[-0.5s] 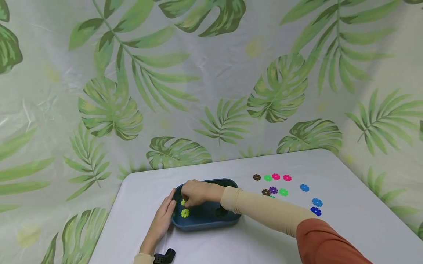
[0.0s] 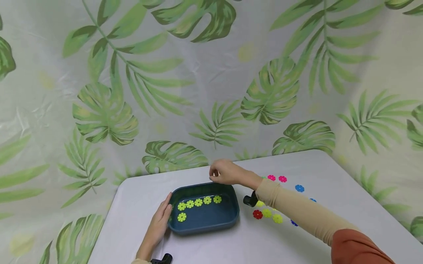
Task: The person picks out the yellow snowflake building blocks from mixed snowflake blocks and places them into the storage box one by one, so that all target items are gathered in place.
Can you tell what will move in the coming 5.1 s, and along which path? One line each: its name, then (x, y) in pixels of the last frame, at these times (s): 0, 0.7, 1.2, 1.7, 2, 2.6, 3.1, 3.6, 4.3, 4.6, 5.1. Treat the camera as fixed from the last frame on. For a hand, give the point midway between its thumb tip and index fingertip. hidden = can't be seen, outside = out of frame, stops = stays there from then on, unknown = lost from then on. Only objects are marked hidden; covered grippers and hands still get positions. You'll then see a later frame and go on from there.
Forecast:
yellow snowflake block: hidden (277, 206) (277, 206) (277, 206) (277, 206) (277, 207) (279, 201) (269, 187) (243, 178) (232, 180) (214, 185)
right hand: (213, 178) (264, 180) (284, 200) (282, 208) (280, 207) (279, 207) (281, 201) (272, 188) (246, 179) (234, 180) (217, 185)

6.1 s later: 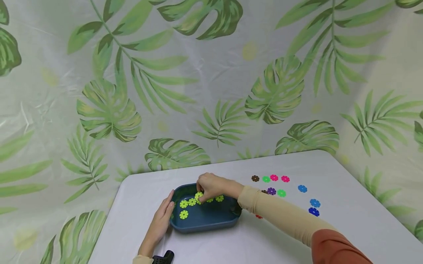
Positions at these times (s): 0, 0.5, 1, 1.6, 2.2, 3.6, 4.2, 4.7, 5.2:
yellow snowflake block: (199, 197) (193, 204) (193, 210) stops
right hand: (202, 196) (197, 203) (196, 210) (196, 211) (196, 211) (227, 180) (269, 186) (287, 204) (286, 214)

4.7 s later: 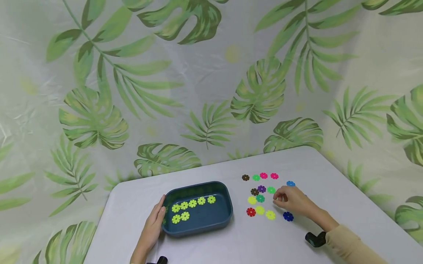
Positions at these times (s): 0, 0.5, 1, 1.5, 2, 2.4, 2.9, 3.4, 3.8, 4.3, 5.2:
yellow snowflake block: (270, 215) (270, 215) (270, 215) (270, 215) (271, 215) (271, 214) (271, 214) (271, 211) (271, 202) (262, 191) (239, 186)
right hand: (276, 200) (275, 210) (274, 214) (272, 214) (272, 215) (273, 215) (273, 216) (274, 212) (275, 203) (267, 192) (243, 186)

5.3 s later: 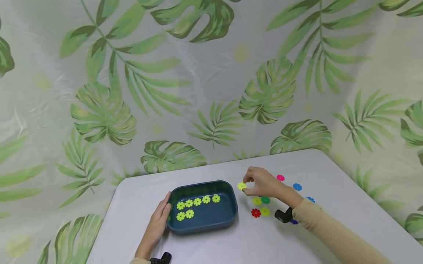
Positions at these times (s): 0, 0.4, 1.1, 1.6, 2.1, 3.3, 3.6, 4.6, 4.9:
yellow snowflake block: (242, 186) (230, 187) (212, 193) (206, 198) (202, 201) (199, 210) stops
right hand: (246, 187) (234, 188) (216, 193) (210, 198) (206, 201) (203, 208) (203, 209) (202, 208) (203, 196)

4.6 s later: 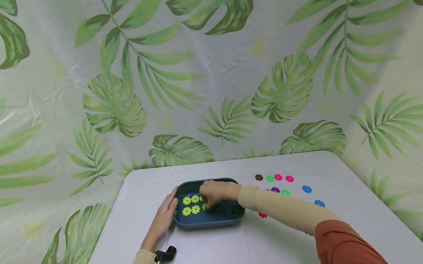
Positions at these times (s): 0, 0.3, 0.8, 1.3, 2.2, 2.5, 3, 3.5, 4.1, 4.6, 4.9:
yellow snowflake block: (273, 213) (273, 213) (273, 213) (273, 213) (273, 213) (273, 213) (273, 213) (274, 212) (275, 198) (267, 188) (258, 185)
right hand: (208, 205) (211, 193) (240, 180) (272, 191) (283, 212) (280, 212) (276, 212) (277, 212) (280, 199) (271, 189) (262, 185)

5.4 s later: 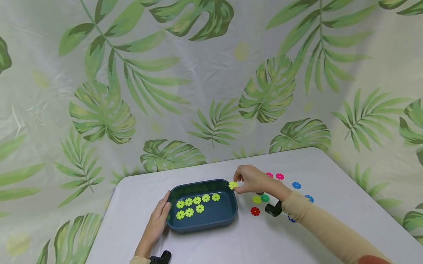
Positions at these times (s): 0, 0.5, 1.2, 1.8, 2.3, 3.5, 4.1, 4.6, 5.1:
yellow snowflake block: (233, 186) (219, 192) (208, 197) (209, 204) (210, 209) stops
right hand: (237, 186) (223, 191) (214, 197) (213, 204) (212, 207) (210, 209) (207, 200) (225, 176) (251, 177)

